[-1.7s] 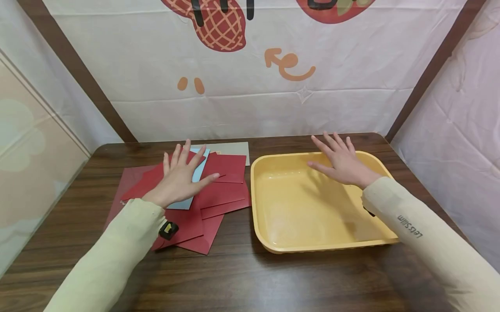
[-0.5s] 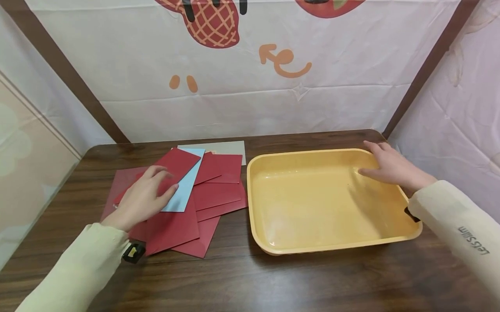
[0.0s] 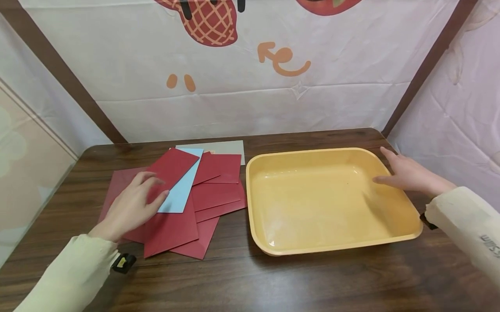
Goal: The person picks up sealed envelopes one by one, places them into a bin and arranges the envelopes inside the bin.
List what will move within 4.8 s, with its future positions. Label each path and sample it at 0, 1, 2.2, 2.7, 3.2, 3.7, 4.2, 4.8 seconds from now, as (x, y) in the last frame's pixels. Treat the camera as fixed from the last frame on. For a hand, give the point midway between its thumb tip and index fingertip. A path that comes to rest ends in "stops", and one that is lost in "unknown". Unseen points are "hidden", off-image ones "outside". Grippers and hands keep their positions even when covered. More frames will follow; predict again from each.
red envelope: (160, 177) (160, 177) (160, 177) (163, 177) (165, 179) (176, 186) (179, 191) (179, 193)
light blue envelope: (182, 183) (182, 183) (182, 183) (182, 183) (186, 185) (187, 168) stops
left hand: (156, 190) (154, 194) (142, 189) (137, 194) (139, 196) (148, 199) (150, 198) (151, 193)
right hand: (366, 162) (373, 174) (376, 186) stops

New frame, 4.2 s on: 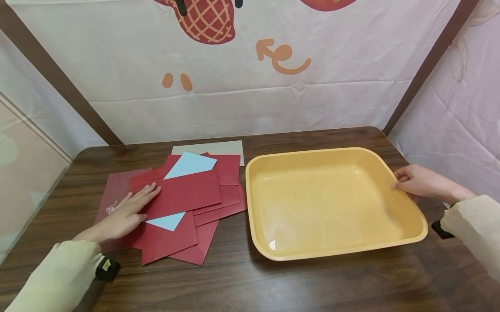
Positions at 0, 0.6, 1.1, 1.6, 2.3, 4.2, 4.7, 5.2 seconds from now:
red envelope: (176, 195) (175, 197) (175, 196) (175, 196) (175, 197) (180, 190) (191, 182) (213, 181)
light blue envelope: (187, 168) (180, 184) stops
left hand: (146, 202) (147, 196) (133, 195) (136, 201) (134, 199) (120, 182) (131, 174) (154, 170)

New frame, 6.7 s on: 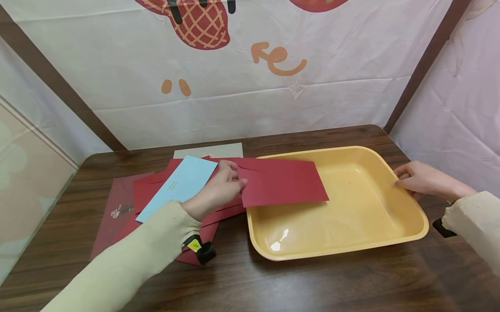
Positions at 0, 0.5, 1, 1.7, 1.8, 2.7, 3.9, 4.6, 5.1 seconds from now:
red envelope: (282, 182) (295, 187) (306, 194) (314, 201) stops
left hand: (233, 173) (252, 182) (257, 179) (264, 186) (265, 189) (266, 201) (207, 178) (166, 195) (159, 210)

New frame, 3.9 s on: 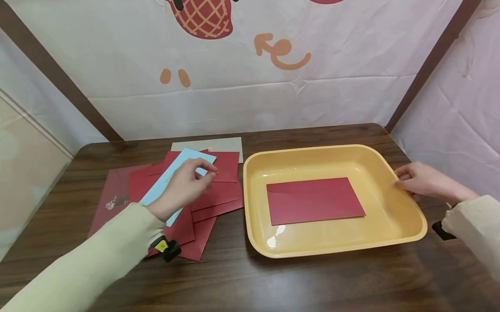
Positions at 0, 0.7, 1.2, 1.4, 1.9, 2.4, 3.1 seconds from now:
light blue envelope: (175, 179) (180, 185) (179, 184) (180, 184) (185, 184) (184, 187) (184, 188)
left hand: (206, 173) (163, 190) (156, 204) (157, 202) (160, 199) (158, 197) (145, 187)

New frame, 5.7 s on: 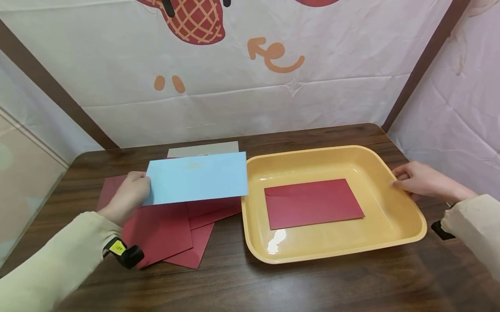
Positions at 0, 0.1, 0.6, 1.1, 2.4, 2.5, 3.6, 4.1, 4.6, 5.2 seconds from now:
light blue envelope: (196, 179) (205, 180) (239, 184) (275, 182) (314, 200) stops
left hand: (139, 177) (144, 176) (180, 178) (221, 178) (262, 190) (263, 191) (262, 204) (258, 176) (226, 164) (164, 182)

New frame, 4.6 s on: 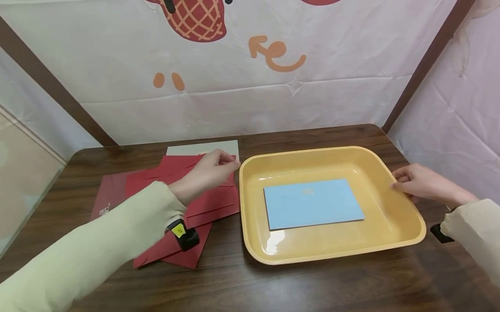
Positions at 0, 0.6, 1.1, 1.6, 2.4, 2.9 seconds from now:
red envelope: (166, 176) (166, 176) (166, 176) (171, 177) (175, 185) (174, 186)
left hand: (225, 163) (163, 181) (146, 187) (141, 189) (142, 191) (128, 186)

